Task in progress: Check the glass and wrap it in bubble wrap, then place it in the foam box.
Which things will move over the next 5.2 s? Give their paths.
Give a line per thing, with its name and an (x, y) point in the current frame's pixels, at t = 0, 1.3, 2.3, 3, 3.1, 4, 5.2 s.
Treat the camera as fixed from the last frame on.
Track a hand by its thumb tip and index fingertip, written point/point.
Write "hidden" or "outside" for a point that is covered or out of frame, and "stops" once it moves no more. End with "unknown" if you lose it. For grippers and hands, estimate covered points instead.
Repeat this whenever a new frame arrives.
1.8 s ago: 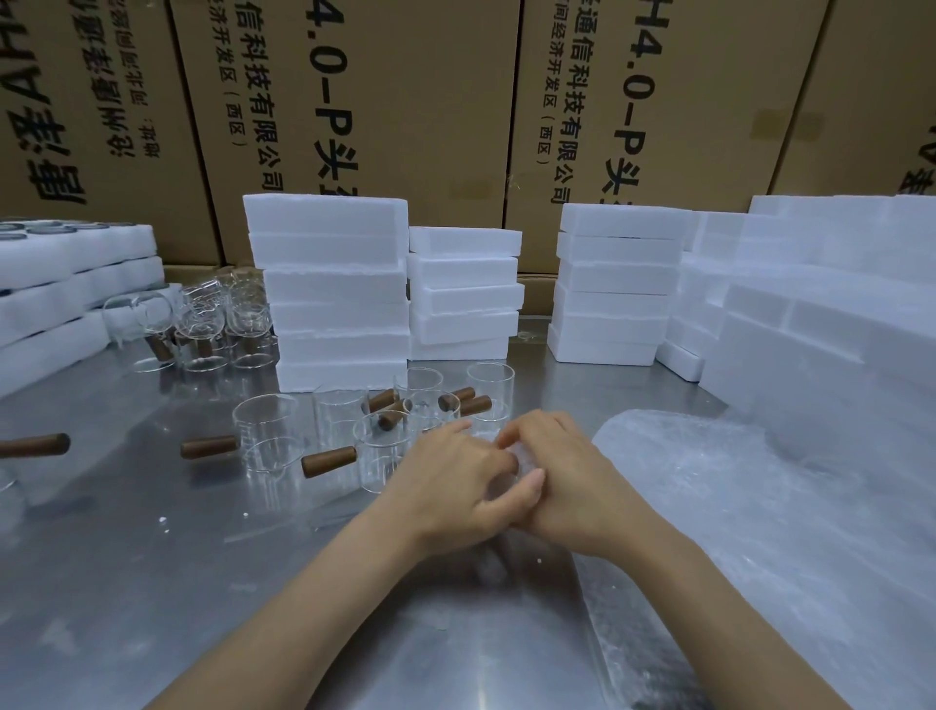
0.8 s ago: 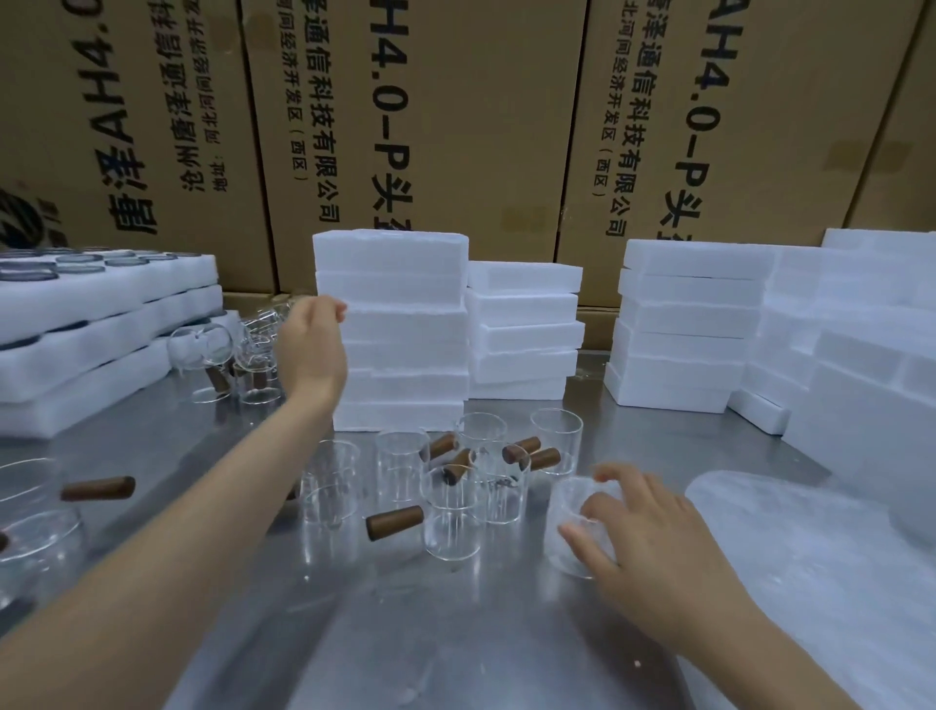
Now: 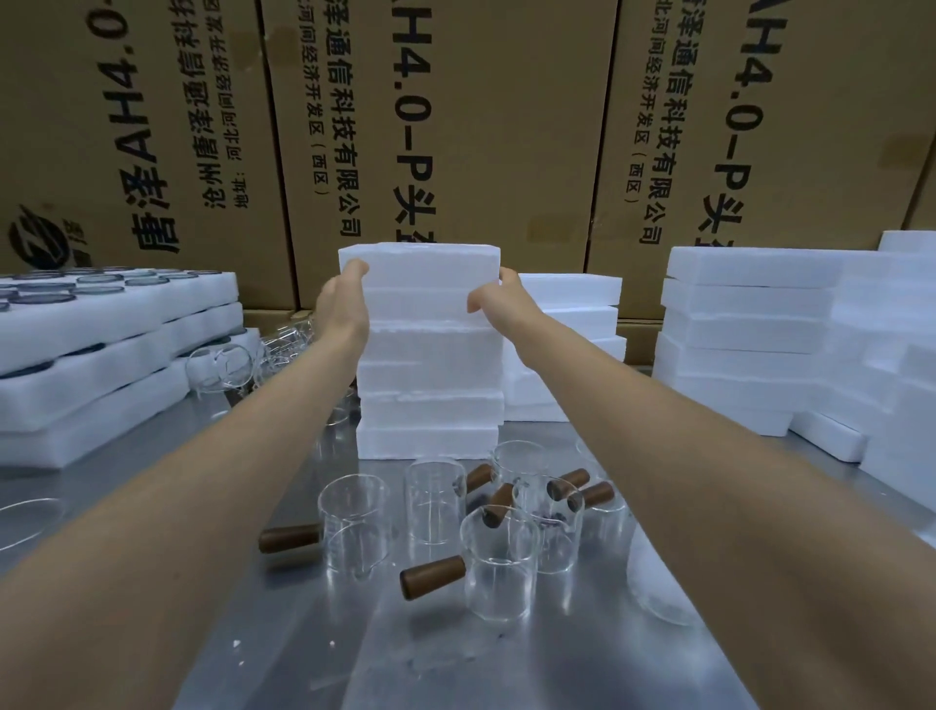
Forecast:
bubble-wrapped glass cup: (661, 580) (661, 580) (684, 548) (571, 694) (567, 694) hidden hidden
white foam box lid: (421, 266) outside (390, 440) (431, 473) (434, 470) outside outside
white foam box base: (423, 305) outside outside outside outside outside outside
left hand: (362, 261)/(371, 278) outside (312, 526)/(371, 478) (338, 546)/(398, 487) (345, 545)/(396, 483) outside/(548, 603) outside
right hand: (472, 305)/(495, 271) outside (722, 534)/(759, 567) (638, 692)/(662, 693) (627, 693)/(657, 695) (832, 592)/(737, 522) (772, 698)/(762, 595)

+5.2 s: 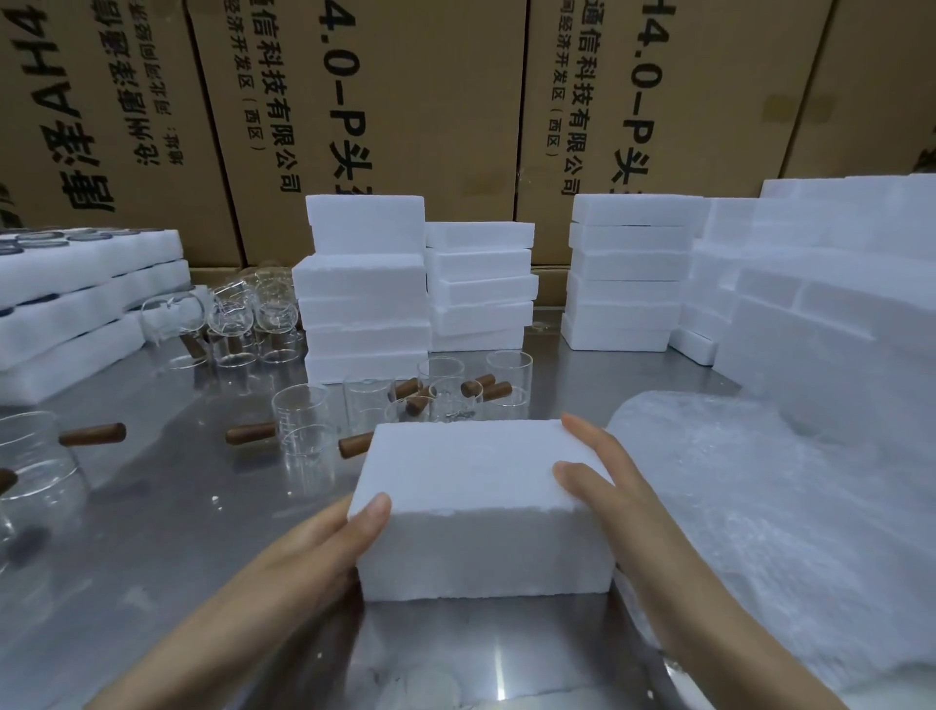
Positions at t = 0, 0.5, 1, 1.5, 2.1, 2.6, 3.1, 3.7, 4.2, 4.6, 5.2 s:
white foam box lid: (480, 483) (622, 277) (649, 340) (626, 340) (643, 330) stops
white foam box base: (486, 571) (621, 348) (659, 381) (630, 378) (634, 364) (635, 359) (650, 363) stops
glass cup with wooden handle: (509, 381) (509, 381) (509, 381) (509, 381) (509, 381) (509, 381) (509, 381) (537, 350) (529, 381) (508, 407) (490, 395)
left hand: (377, 526)/(416, 489) (560, 277)/(555, 308) (613, 327)/(592, 348) (606, 350)/(586, 358) (641, 394)/(606, 361) (641, 376)/(611, 356) (579, 415)/(595, 407) (564, 430)/(578, 427) (532, 438)/(511, 386) (531, 432)/(506, 359) (519, 417)/(474, 351)
right hand: (556, 457)/(556, 403) (685, 253)/(679, 248) (686, 334)/(687, 338) (604, 344)/(612, 332) (632, 351)/(631, 317) (651, 363)/(645, 313) (547, 354)/(528, 346) (555, 348)/(549, 351) (552, 400)/(554, 396) (539, 417)/(524, 401) (526, 410)/(511, 432)

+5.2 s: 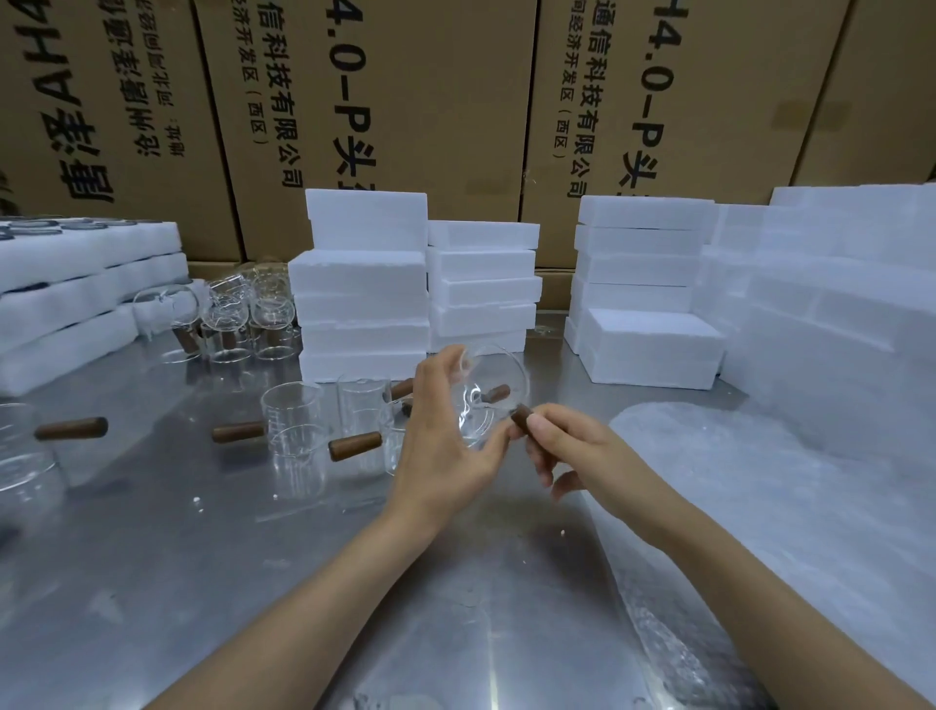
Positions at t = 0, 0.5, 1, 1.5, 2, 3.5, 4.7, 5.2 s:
glass cup with wooden handle: (488, 398) (526, 415) (512, 427) (516, 435) (532, 424) (529, 403) (553, 401) (523, 414)
left hand: (519, 422)/(473, 352) (575, 482)/(523, 371) (564, 445)/(522, 397) (517, 391)/(525, 394) (529, 454)/(529, 392) (580, 424)/(523, 341) (556, 424)/(548, 355) (582, 443)/(519, 376)
right hand: (526, 415)/(510, 438) (567, 377)/(566, 457) (574, 384)/(565, 461) (575, 386)/(563, 464) (585, 393)/(575, 462) (570, 403)/(571, 457) (546, 435)/(577, 460) (552, 450)/(564, 477)

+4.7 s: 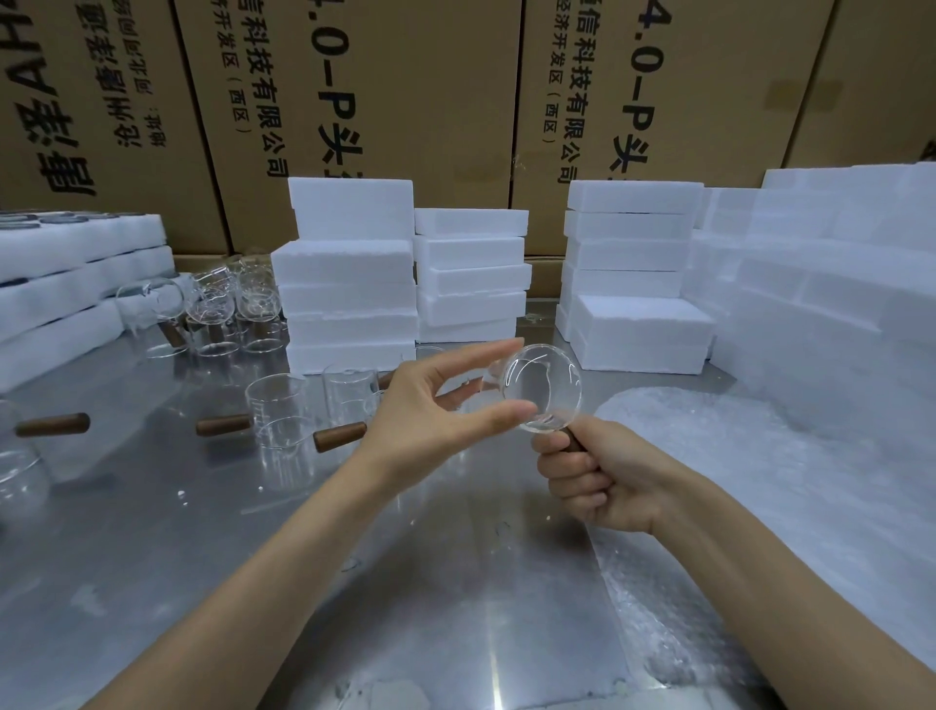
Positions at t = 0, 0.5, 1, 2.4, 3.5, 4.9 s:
glass cup with wooden handle: (535, 388) (506, 401) (504, 399) (492, 389) (524, 388) (527, 381)
left hand: (536, 410)/(529, 341) (563, 429)/(501, 363) (492, 348)/(492, 342) (513, 399)/(502, 352) (529, 422)/(510, 332) (539, 427)/(496, 330)
right hand: (531, 422)/(560, 446) (537, 437)/(548, 464) (543, 391)/(536, 449) (528, 400)/(560, 438) (556, 352)/(524, 369) (549, 377)/(497, 394)

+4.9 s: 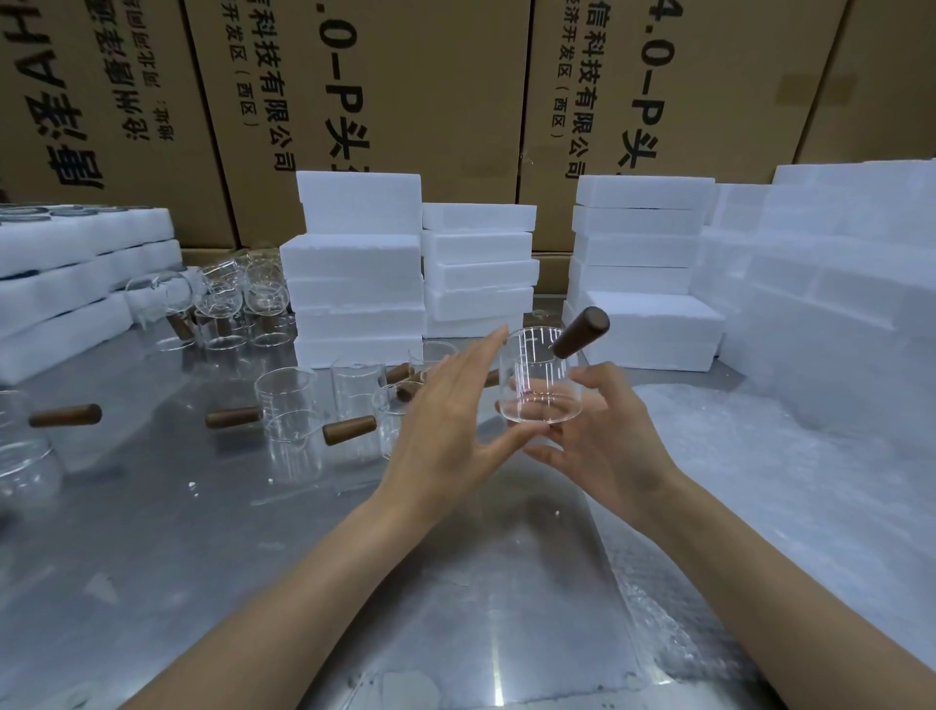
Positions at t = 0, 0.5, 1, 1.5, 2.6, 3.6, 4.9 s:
glass cup with wooden handle: (538, 376) (523, 383) (525, 434) (521, 448) stops
bubble wrap sheet: hidden hidden (709, 455) (709, 455) (662, 413) (511, 329) (513, 367)
left hand: (549, 423)/(506, 325) (525, 423)/(517, 325) (541, 455)/(511, 371) (553, 471)/(515, 373) (522, 400)/(515, 357) (466, 334)/(453, 345) (416, 325)/(424, 325)
right hand: (560, 373)/(506, 389) (576, 347)/(564, 358) (576, 386)/(566, 398) (578, 401)/(564, 408) (708, 377)/(702, 385) (561, 360)/(602, 309) (614, 340)/(582, 372)

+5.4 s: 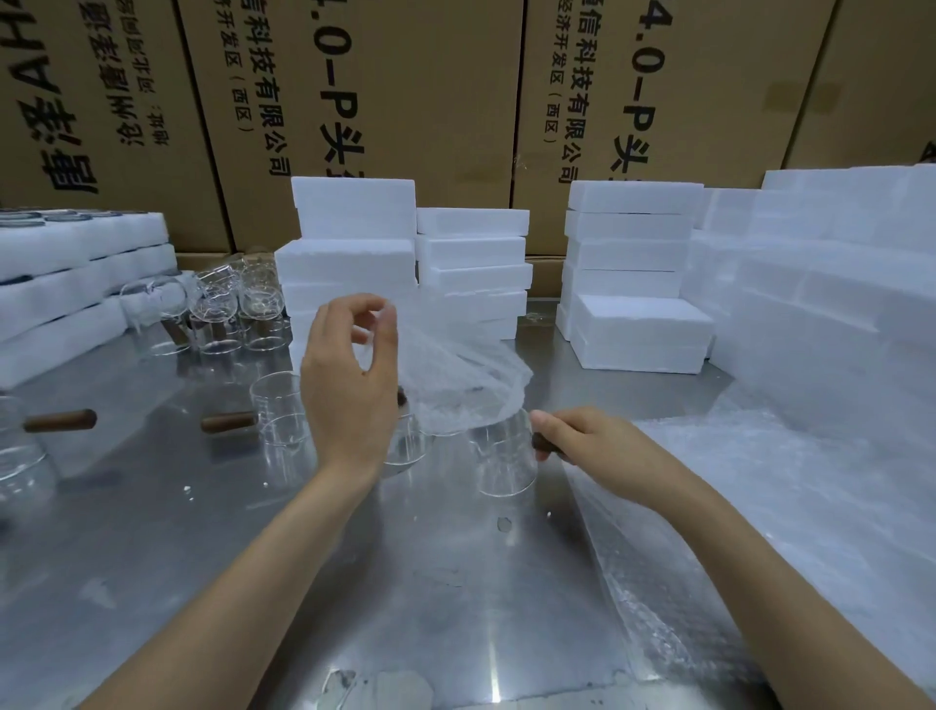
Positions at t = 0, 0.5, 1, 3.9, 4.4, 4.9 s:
glass cup with wooden handle: (503, 452) (528, 453) (512, 372) (543, 411) (479, 385) (530, 440)
bubble wrap sheet: (456, 373) (474, 373) (504, 367) (597, 426) (502, 350) (574, 399)
left hand: (387, 303)/(388, 307) (447, 339)/(449, 326) (471, 338)/(472, 319) (567, 457)/(552, 339) (455, 335)/(471, 336) (546, 447)/(547, 407)
right hand: (529, 405)/(537, 459) (559, 376)/(567, 420) (574, 345)/(559, 362) unknown

